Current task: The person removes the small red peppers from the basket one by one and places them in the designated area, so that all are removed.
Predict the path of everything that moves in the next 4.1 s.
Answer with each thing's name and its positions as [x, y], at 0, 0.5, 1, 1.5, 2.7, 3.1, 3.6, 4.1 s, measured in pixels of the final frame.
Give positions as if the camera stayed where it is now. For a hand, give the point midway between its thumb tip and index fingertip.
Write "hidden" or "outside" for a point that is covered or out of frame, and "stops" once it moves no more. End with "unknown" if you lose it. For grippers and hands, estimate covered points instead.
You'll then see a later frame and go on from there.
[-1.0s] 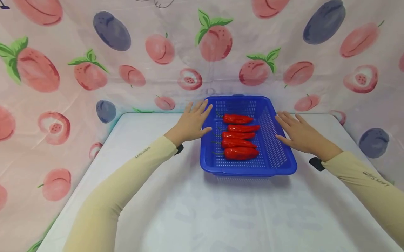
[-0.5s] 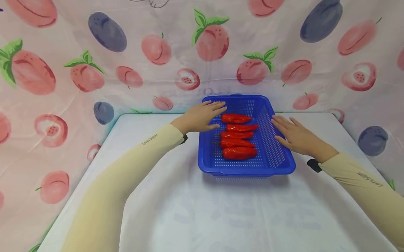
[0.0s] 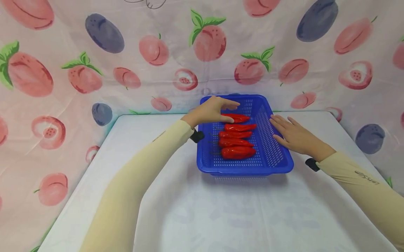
red pepper: [237, 153] [237, 153] [237, 153] [237, 153] [242, 161] [243, 162] [245, 165] [246, 165]
left hand: [238, 115] [235, 125] [240, 139] [240, 145] [242, 159] [241, 161] [243, 163] [244, 165]

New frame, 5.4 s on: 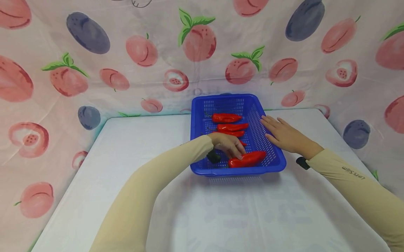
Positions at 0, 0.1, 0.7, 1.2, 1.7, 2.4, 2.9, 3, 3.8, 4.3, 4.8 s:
red pepper: [247, 160] [247, 159] [242, 151] [242, 136] [238, 118] [211, 104] [184, 105] [179, 106] [167, 121] [168, 130] [169, 132]
left hand: [245, 158] [245, 158] [241, 147] [240, 136] [234, 120] [211, 110] [185, 108] [180, 109] [167, 123] [169, 131] [169, 132]

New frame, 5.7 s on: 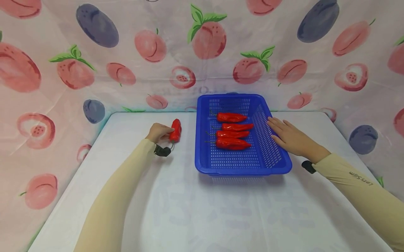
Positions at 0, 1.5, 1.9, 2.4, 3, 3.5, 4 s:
left hand: [173, 130] [176, 106] [198, 102] [224, 110] [234, 124] [235, 131] [236, 138]

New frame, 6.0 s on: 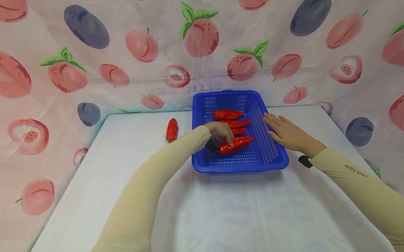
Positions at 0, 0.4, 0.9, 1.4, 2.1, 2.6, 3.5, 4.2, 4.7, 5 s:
red pepper: [235, 146] [236, 138] [234, 123] [226, 111] [200, 102] [176, 102] [158, 115] [158, 123] [159, 127] [159, 128]
left hand: [234, 143] [234, 136] [233, 122] [225, 111] [199, 103] [177, 102] [158, 115] [158, 123] [158, 127] [158, 128]

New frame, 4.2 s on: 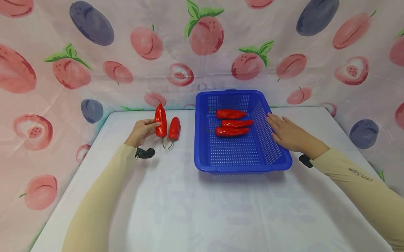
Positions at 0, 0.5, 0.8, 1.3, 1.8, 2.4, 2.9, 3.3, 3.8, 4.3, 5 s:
left hand: [160, 121] [161, 125] [160, 126] [158, 127] [157, 128] [157, 129] [158, 129] [159, 130] [156, 129] stops

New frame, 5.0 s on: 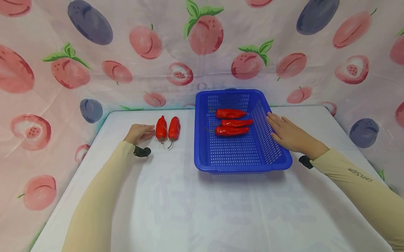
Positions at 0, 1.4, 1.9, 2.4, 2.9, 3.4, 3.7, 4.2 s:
left hand: [155, 126] [167, 100] [195, 100] [219, 103] [231, 113] [234, 119] [235, 121] [235, 124]

